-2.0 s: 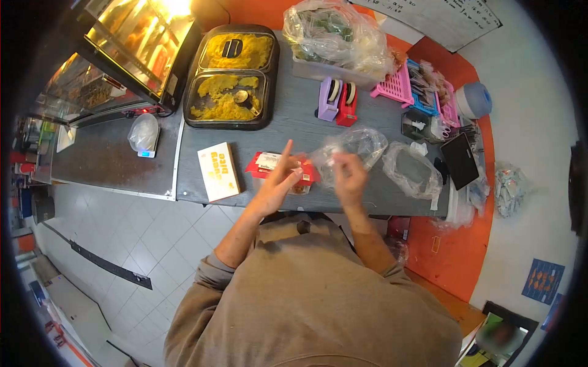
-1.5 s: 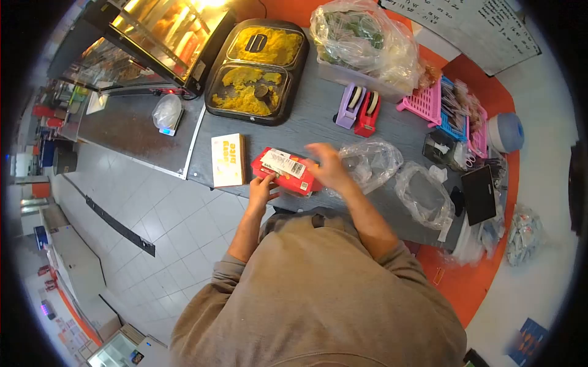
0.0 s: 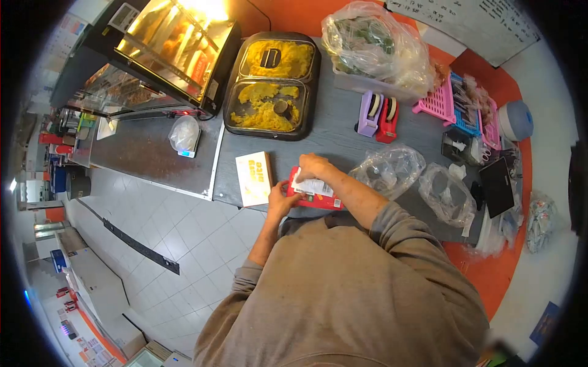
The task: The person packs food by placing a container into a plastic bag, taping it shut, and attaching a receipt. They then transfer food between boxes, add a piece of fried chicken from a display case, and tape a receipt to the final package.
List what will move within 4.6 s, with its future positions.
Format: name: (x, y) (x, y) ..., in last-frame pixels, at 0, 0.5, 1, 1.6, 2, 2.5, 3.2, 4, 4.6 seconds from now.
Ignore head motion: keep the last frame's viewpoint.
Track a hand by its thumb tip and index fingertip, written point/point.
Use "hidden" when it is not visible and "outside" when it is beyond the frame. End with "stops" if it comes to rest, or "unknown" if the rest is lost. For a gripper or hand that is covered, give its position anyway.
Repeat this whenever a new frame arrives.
red chicken takeaway box: (315, 192) (313, 193) (311, 191) (309, 193) (306, 184) (310, 181) (295, 181) stops
white paper receipt: (312, 185) (311, 188) (317, 184) (305, 177) (338, 164) (370, 165) (369, 150) (245, 180) (250, 179)
left hand: (304, 196)/(289, 183) (298, 196)/(288, 180) (289, 175)/(288, 183) (289, 172)/(284, 175) (277, 169)/(271, 172) (279, 167)/(275, 172) (341, 163)/(348, 160) (240, 162)/(239, 158) (235, 147)/(233, 142)
right hand: (302, 184)/(305, 171) (296, 188)/(302, 179) (296, 187)/(303, 183) (293, 180)/(301, 179) (339, 157)/(342, 158) (389, 160)/(389, 160) (403, 144)/(401, 142) (254, 197)/(257, 199) (257, 200)/(275, 202)

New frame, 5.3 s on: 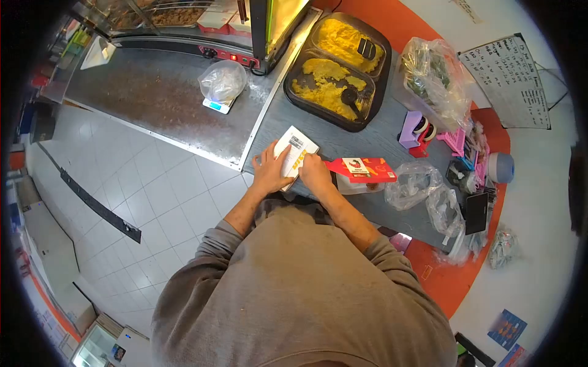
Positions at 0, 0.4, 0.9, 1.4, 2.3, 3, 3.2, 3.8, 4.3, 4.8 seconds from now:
white and yellow takeaway box: (294, 156) (294, 153) (294, 156) (295, 155) (287, 146) stops
white paper receipt: (292, 154) (293, 149) (292, 140) stops
left hand: (294, 182)/(288, 147) (295, 182)/(288, 147) (293, 181)/(288, 144) (292, 182)/(289, 145) (284, 161)/(285, 126) (288, 153)/(291, 131) (280, 131)/(283, 119) (271, 172)/(267, 149) (263, 175)/(260, 154) (260, 155)/(255, 143)
right hand: (303, 167)/(307, 162) (299, 168)/(300, 164) (302, 170)/(302, 166) (302, 173)/(306, 171) (300, 168)/(304, 166) (314, 143)/(315, 137) (315, 143)/(316, 138) (327, 146)/(324, 136) (323, 149)/(324, 140) (327, 155)/(331, 144)

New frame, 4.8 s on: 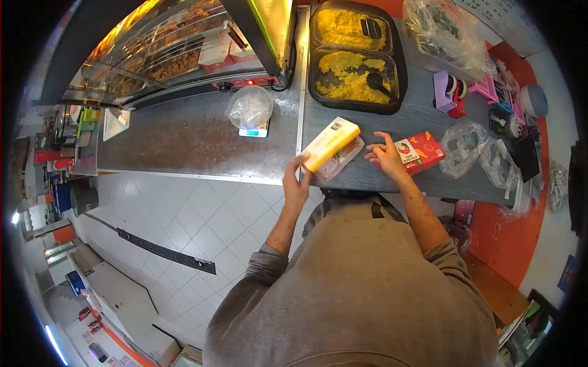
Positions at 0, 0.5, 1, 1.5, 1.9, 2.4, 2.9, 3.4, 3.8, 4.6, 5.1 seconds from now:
red chicken takeaway box: (417, 152) (417, 152) (417, 152) (417, 152) (417, 152) (417, 152) (413, 147) (405, 148) (407, 150) (412, 149) (412, 149)
left hand: (312, 168)/(304, 158) (276, 125)/(270, 108) (242, 111)/(238, 112) (385, 188)/(383, 180) (465, 213)/(464, 207) (458, 214)/(454, 207) (402, 127)/(412, 108) (404, 127)/(405, 117) (427, 126)/(416, 126) (316, 163)/(303, 145) (309, 153)/(293, 142)
right hand: (375, 147)/(375, 134) (377, 153)/(375, 141) (349, 173)/(343, 166) (386, 159)/(377, 150) (484, 182)/(464, 168) (474, 170)/(458, 161) (386, 167)/(387, 157) (425, 158)/(436, 150) (431, 152)/(434, 142) (377, 158)/(372, 147) (340, 124)/(337, 111)

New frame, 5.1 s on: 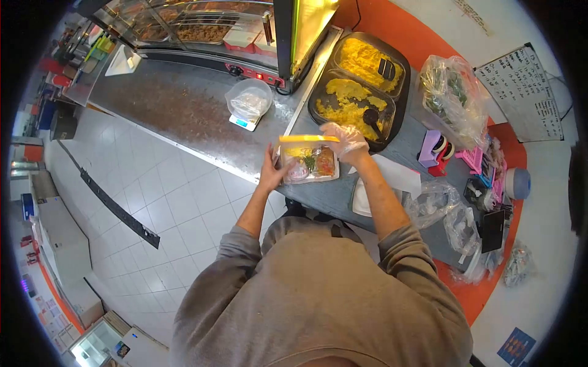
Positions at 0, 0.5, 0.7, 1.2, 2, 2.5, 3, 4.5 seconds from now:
white and yellow takeaway box: (309, 159) (303, 173) (305, 170) stops
white wrapped rice ball: (362, 197) (362, 197) (362, 197) (367, 196) (316, 191) (284, 182) stops
pink printed wrapped rice ball: (296, 170) (296, 170) (296, 170) (291, 181) (255, 183) (262, 188) (267, 188) hidden
golden fried chicken piece: (385, 199) (385, 199) (385, 199) (385, 199) (385, 199) (385, 199) (385, 199) (243, 88)
left hand: (287, 160)/(276, 145) (275, 170)/(278, 163) (276, 174)/(274, 169) (294, 194)/(285, 168) (266, 191)/(249, 174) (269, 195)/(254, 179) (278, 198)/(257, 174) (267, 177)/(259, 173)
right hand: (325, 143)/(327, 131) (329, 154)/(331, 138) (323, 168)/(325, 165) (366, 204)/(364, 186) (316, 208)/(316, 178) (279, 191)/(286, 174) (317, 186)/(323, 177) (238, 100)/(238, 76)

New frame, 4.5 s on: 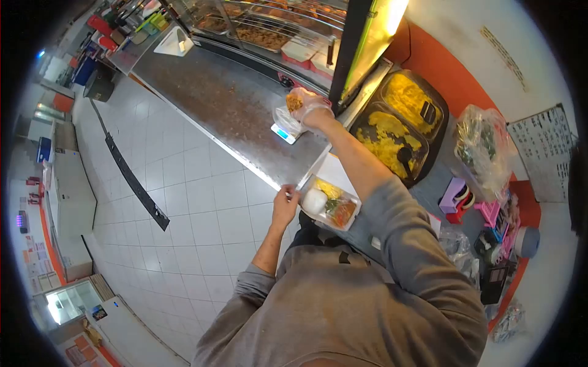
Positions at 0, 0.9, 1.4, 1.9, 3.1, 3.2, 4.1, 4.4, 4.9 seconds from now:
white and yellow takeaway box: (331, 195) (339, 192) (339, 195) (345, 204) (359, 250) (369, 252) (364, 244) (347, 225) (334, 213)
white wrapped rice ball: (315, 201) (315, 199) (314, 199) (326, 218) (344, 261) (350, 262) (337, 255) (323, 234) (319, 221)
yellow scrambled egg portion: (327, 189) (327, 189) (327, 189) (334, 200) (397, 229) stops
left hand: (297, 191)/(290, 186) (318, 208)/(306, 189) (318, 207)/(306, 192) (331, 222)/(317, 206) (350, 263)/(325, 251) (357, 268)/(333, 250) (342, 262)/(327, 238) (326, 239)/(313, 217) (324, 223)/(308, 208)
right hand: (288, 112)/(293, 90) (330, 215)/(330, 186) (332, 210)/(329, 192) (345, 211)/(340, 195) (407, 249)/(402, 240) (388, 258)/(380, 254) (353, 240)/(345, 234) (343, 219)/(336, 213) (336, 218)/(334, 217)

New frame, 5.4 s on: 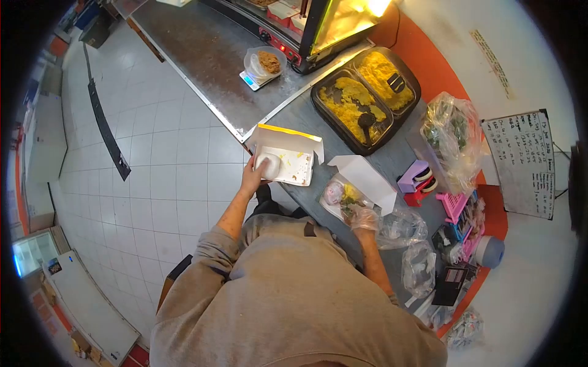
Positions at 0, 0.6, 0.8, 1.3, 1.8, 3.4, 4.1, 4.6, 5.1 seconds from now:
white and yellow takeaway box: (285, 157) (289, 155) (289, 155) (281, 141) (211, 75) hidden hidden hidden hidden
white wrapped rice ball: (268, 165) (273, 168) (273, 167) (267, 151) (200, 87) hidden hidden hidden hidden
left hand: (265, 159)/(263, 155) (257, 163)/(259, 158) (257, 161)/(260, 157) (246, 142)/(256, 143) (187, 79)/(191, 85) (89, 62)/(90, 63) unknown
right hand: (353, 208)/(353, 204) (301, 161)/(301, 157) (297, 168)/(297, 168) (346, 201)/(348, 197) (329, 183)/(333, 180) (97, 36)/(99, 36) outside unknown

